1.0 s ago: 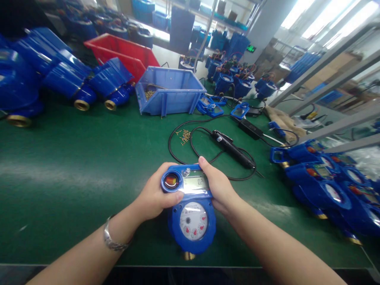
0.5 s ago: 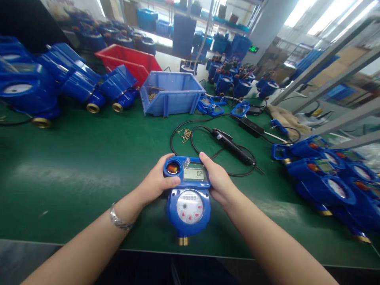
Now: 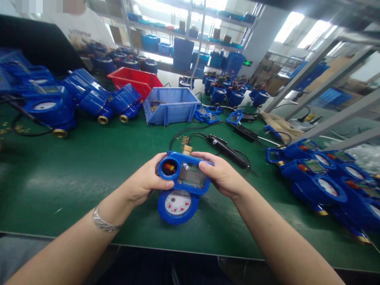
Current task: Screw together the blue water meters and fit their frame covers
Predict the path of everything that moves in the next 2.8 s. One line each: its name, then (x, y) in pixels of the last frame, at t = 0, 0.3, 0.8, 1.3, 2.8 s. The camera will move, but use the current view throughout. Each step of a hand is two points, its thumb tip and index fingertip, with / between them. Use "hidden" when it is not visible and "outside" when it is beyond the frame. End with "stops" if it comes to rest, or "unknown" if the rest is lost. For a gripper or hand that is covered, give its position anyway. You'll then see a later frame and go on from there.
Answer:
blue water meter with brass fittings: (181, 185) (185, 180) (182, 190) (183, 189) (170, 172)
left hand: (178, 185)/(179, 156) (174, 199)/(175, 162) (165, 171)/(179, 182) (178, 184)/(185, 183) (165, 166)/(171, 170)
right hand: (194, 164)/(189, 155) (199, 193)/(194, 161) (200, 206)/(190, 184) (207, 193)/(196, 186) (190, 141)/(185, 136)

